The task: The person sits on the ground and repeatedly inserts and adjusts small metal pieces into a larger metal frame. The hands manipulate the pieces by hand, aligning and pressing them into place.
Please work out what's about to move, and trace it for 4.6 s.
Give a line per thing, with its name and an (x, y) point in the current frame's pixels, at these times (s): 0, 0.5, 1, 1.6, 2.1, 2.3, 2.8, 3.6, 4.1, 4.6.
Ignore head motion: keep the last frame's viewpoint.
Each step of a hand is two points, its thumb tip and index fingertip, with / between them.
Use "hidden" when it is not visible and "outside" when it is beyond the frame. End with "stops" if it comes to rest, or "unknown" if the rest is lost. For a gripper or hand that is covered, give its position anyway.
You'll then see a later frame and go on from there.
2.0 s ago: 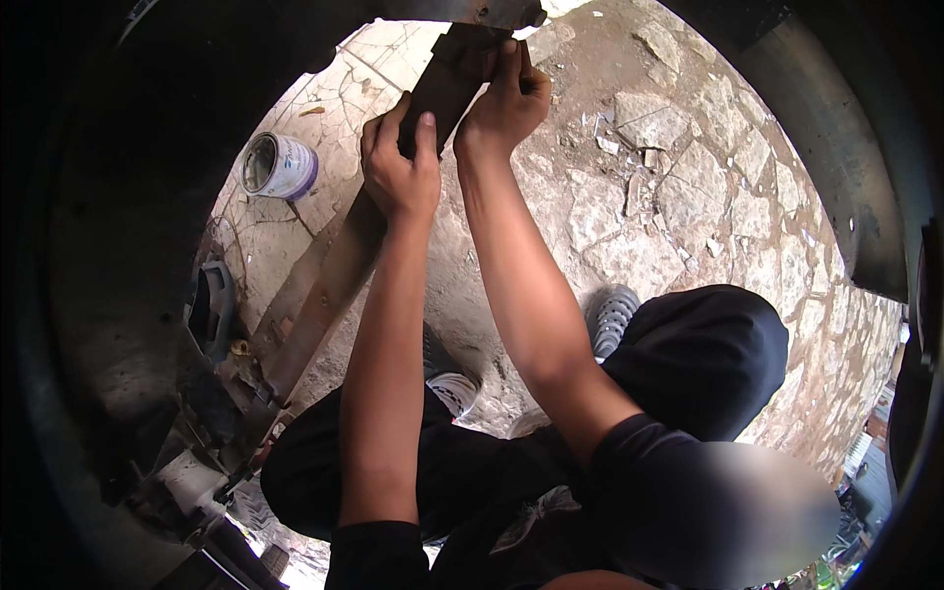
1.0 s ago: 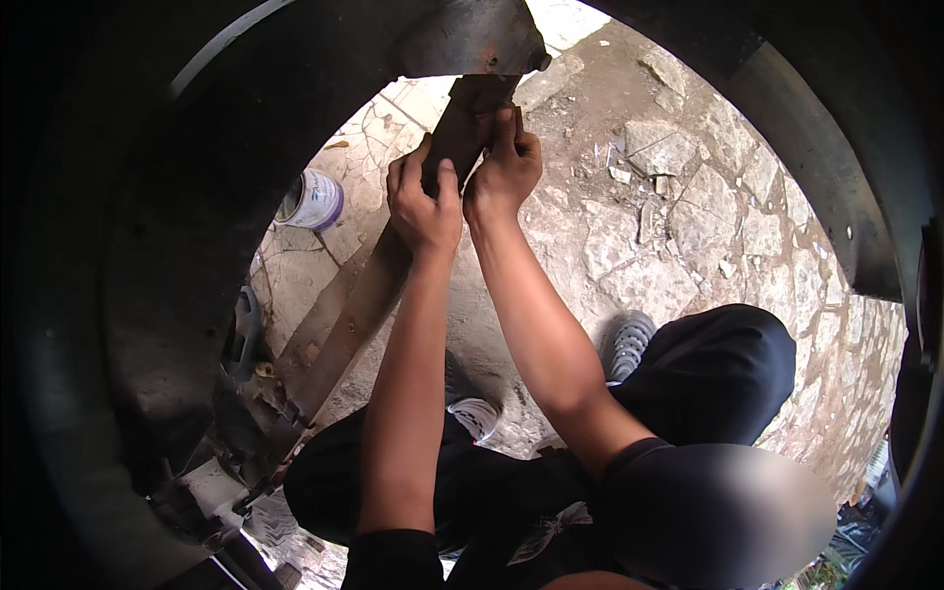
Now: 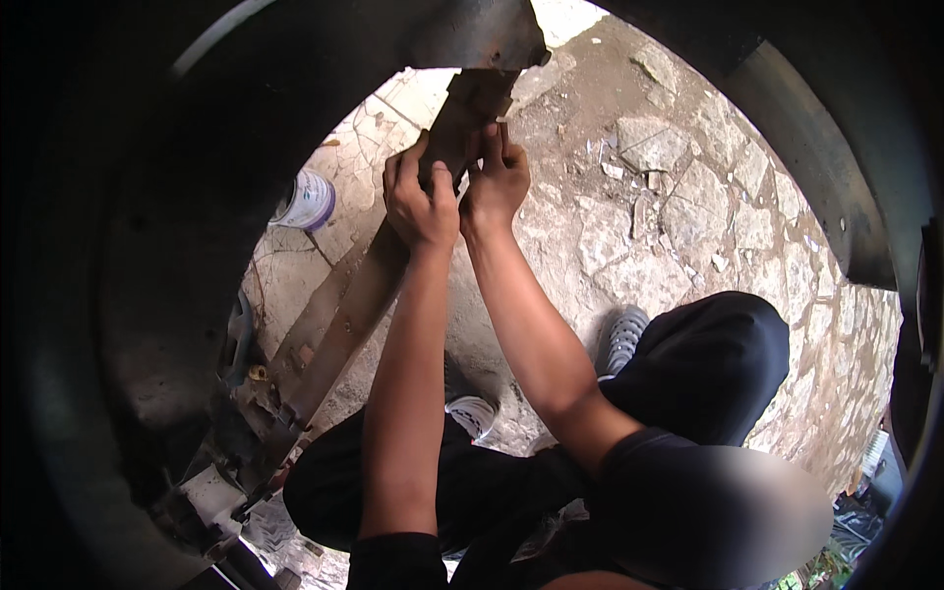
small flat brown piece (sandpaper-like): (497, 133) (524, 143) (489, 103) (496, 108) (481, 96) (491, 102) (564, 231) (559, 189) (508, 101) (506, 104)
left hand: (434, 169)/(419, 143) (439, 164)/(420, 138) (441, 160)/(422, 140) (447, 156)/(425, 138) (445, 159)/(424, 136) (443, 160)/(423, 136) (445, 157)/(423, 131) (510, 214)/(512, 199) (487, 87)/(450, 68) (480, 85)/(453, 73)
right hand: (495, 125)/(491, 130) (528, 131)/(524, 131) (477, 101)/(484, 96) (487, 95)/(487, 101) (475, 95)/(491, 104) (499, 101)/(504, 99) (561, 225)/(558, 216) (554, 182)/(554, 174) (504, 100)/(516, 97) (501, 102)/(520, 111)

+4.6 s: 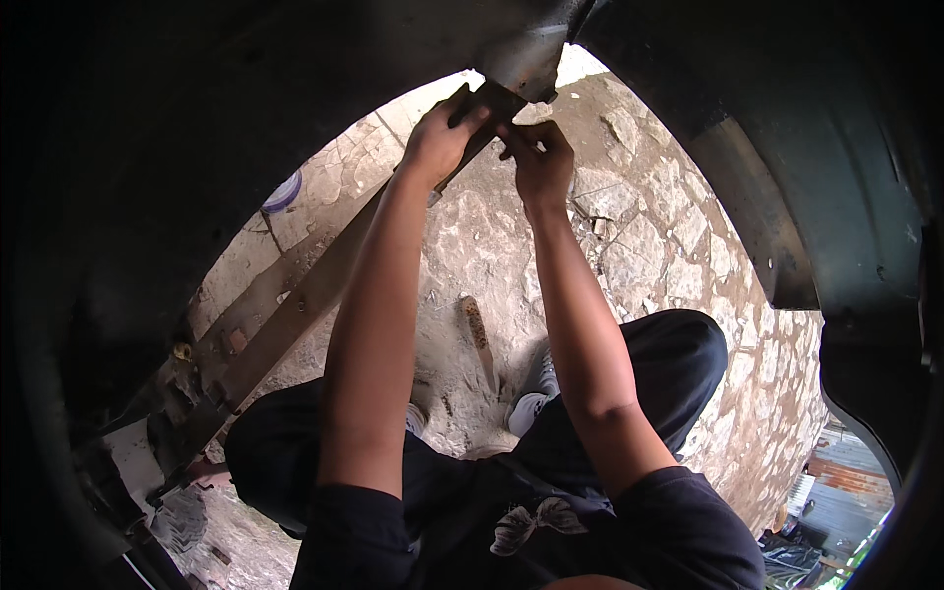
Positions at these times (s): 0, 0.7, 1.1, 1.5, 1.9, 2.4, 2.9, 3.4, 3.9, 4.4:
small flat brown piece (sandpaper-like): (504, 130) (509, 117) (499, 116) (501, 125) (503, 117) (505, 127) (506, 128) (506, 127) (510, 113) (514, 154)
left hand: (490, 107)/(464, 90) (500, 115)/(467, 91) (487, 110)/(469, 92) (477, 107)/(471, 92) (472, 101)/(472, 90) (470, 100)/(469, 89) (478, 118)/(470, 93) (475, 124)/(470, 93) stops
right hand: (501, 127)/(514, 139) (500, 113)/(513, 127) (493, 115)/(512, 127) (495, 118)/(512, 131) (499, 115)/(515, 126) (500, 122)/(513, 135) (498, 122)/(508, 136) (498, 124)/(509, 136) (503, 114)/(514, 131) (505, 146)/(511, 164)

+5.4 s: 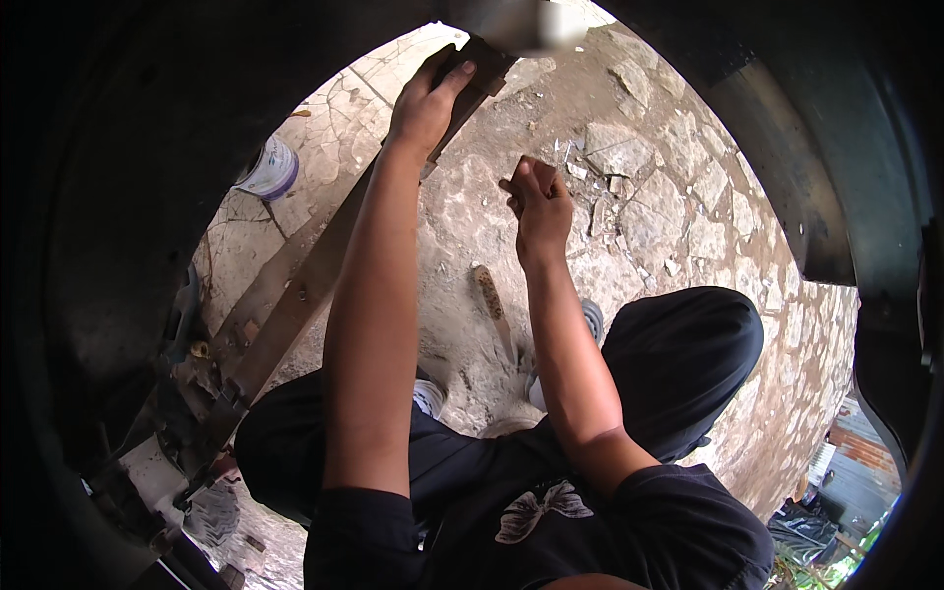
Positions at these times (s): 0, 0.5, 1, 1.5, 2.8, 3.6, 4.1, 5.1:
small flat brown piece (sandpaper-like): (538, 173) (531, 118) (514, 221) (534, 274) (506, 292) (497, 283) (512, 275) (493, 285)
left hand: (481, 65)/(454, 52) (468, 101)/(459, 86) (510, 217)/(513, 207) (516, 269)/(523, 254) (495, 296)/(495, 283) (490, 295)/(490, 272) (501, 300)/(504, 270) (493, 303)/(488, 275)
right hand: (526, 161)/(525, 161) (530, 115)/(536, 120) (518, 226)/(523, 217) (529, 291)/(539, 259) (515, 287)/(516, 285) (501, 290)/(501, 273) (509, 281)/(516, 256) (488, 297)/(507, 263)

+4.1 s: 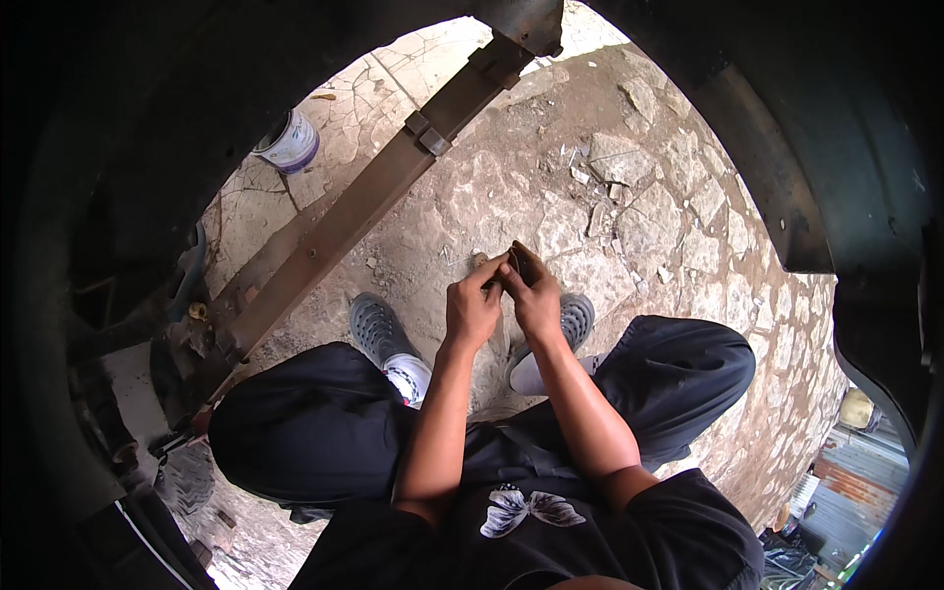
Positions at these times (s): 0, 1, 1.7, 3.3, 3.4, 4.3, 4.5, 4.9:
small flat brown piece (sandpaper-like): (510, 260) (492, 267) (495, 260) (448, 276) (450, 274) (470, 258) (473, 253) (507, 222)
left hand: (498, 281)/(503, 252) (490, 285)/(487, 257) (484, 271)/(484, 249) (440, 256)/(449, 253) (441, 256)/(450, 253) (462, 252)/(465, 247) (462, 253)/(465, 247) (455, 231)/(454, 222)
right hand: (507, 264)/(515, 244) (486, 276)/(506, 248) (487, 262)/(500, 248) (455, 260)/(440, 281) (458, 259)/(442, 279) (480, 246)/(475, 250) (479, 247)/(474, 251) (508, 213)/(498, 222)

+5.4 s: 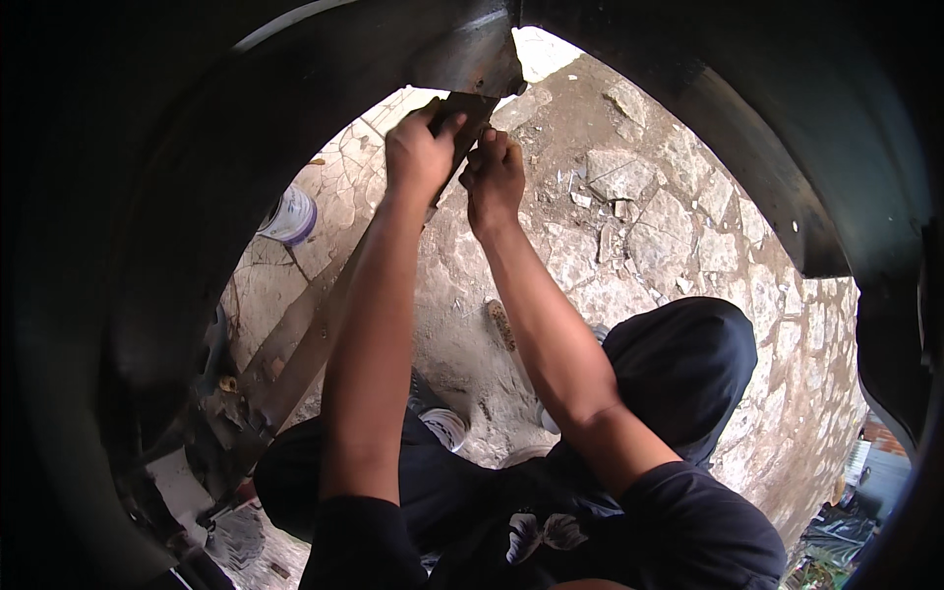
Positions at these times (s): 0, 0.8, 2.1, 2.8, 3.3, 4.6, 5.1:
small flat brown piece (sandpaper-like): (484, 139) (482, 134) hidden (516, 163) (491, 141) (486, 125) (484, 134)
left hand: (463, 116)/(442, 105) (489, 135)/(434, 125) (483, 137)/(432, 134) (485, 136)/(439, 104) (480, 131)/(454, 104) stops
right hand: (493, 128)/(483, 136) (490, 127)/(470, 136) (488, 141)/(465, 134) (532, 158)/(525, 148) (498, 136)/(494, 128) (529, 141)/(488, 120) (521, 159)/(483, 135)

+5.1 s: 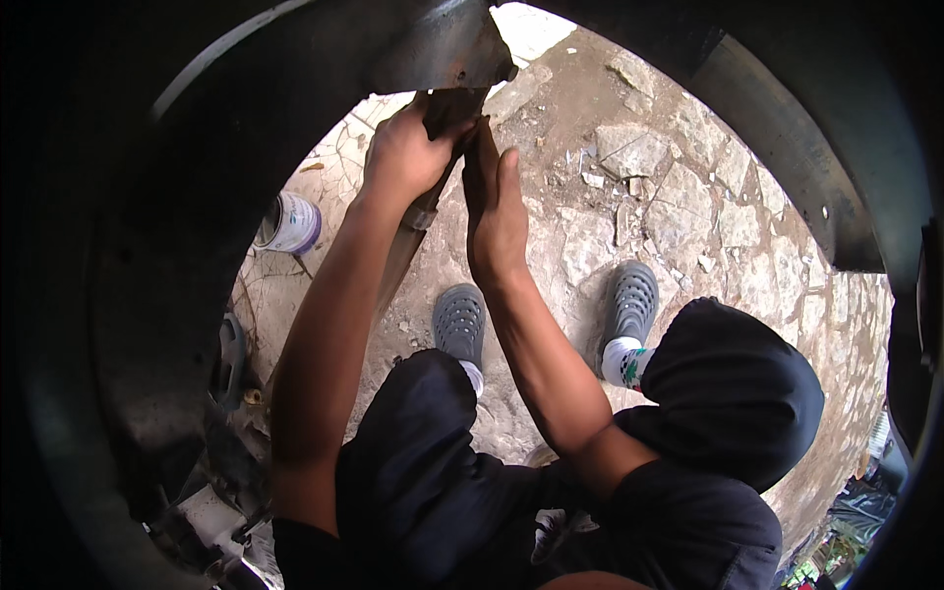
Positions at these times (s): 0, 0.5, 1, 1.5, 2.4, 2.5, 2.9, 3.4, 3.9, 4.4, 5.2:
small flat brown piece (sandpaper-like): (478, 127) (480, 127) (489, 113) (477, 126) (486, 163) (496, 175) (524, 182) (490, 131) (480, 134) stops
left hand: (468, 122)/(439, 98) (462, 152)/(433, 92) (436, 123)/(426, 99) (459, 137)/(450, 128) (479, 166)/(469, 162) (486, 181)/(473, 174) (511, 181)/(494, 178) (455, 135)/(427, 100) (476, 130)/(433, 95) (486, 131)/(434, 96) (457, 120)/(422, 99)
right hand: (520, 152)/(478, 126) (526, 136)/(484, 117) (522, 122)/(485, 111) (515, 141)/(478, 111) (490, 171)/(479, 162) (504, 178)/(492, 164) (547, 165)/(536, 160) (476, 124)/(477, 146) (482, 119)/(471, 141) (480, 131)/(467, 143) (490, 122)/(473, 131)

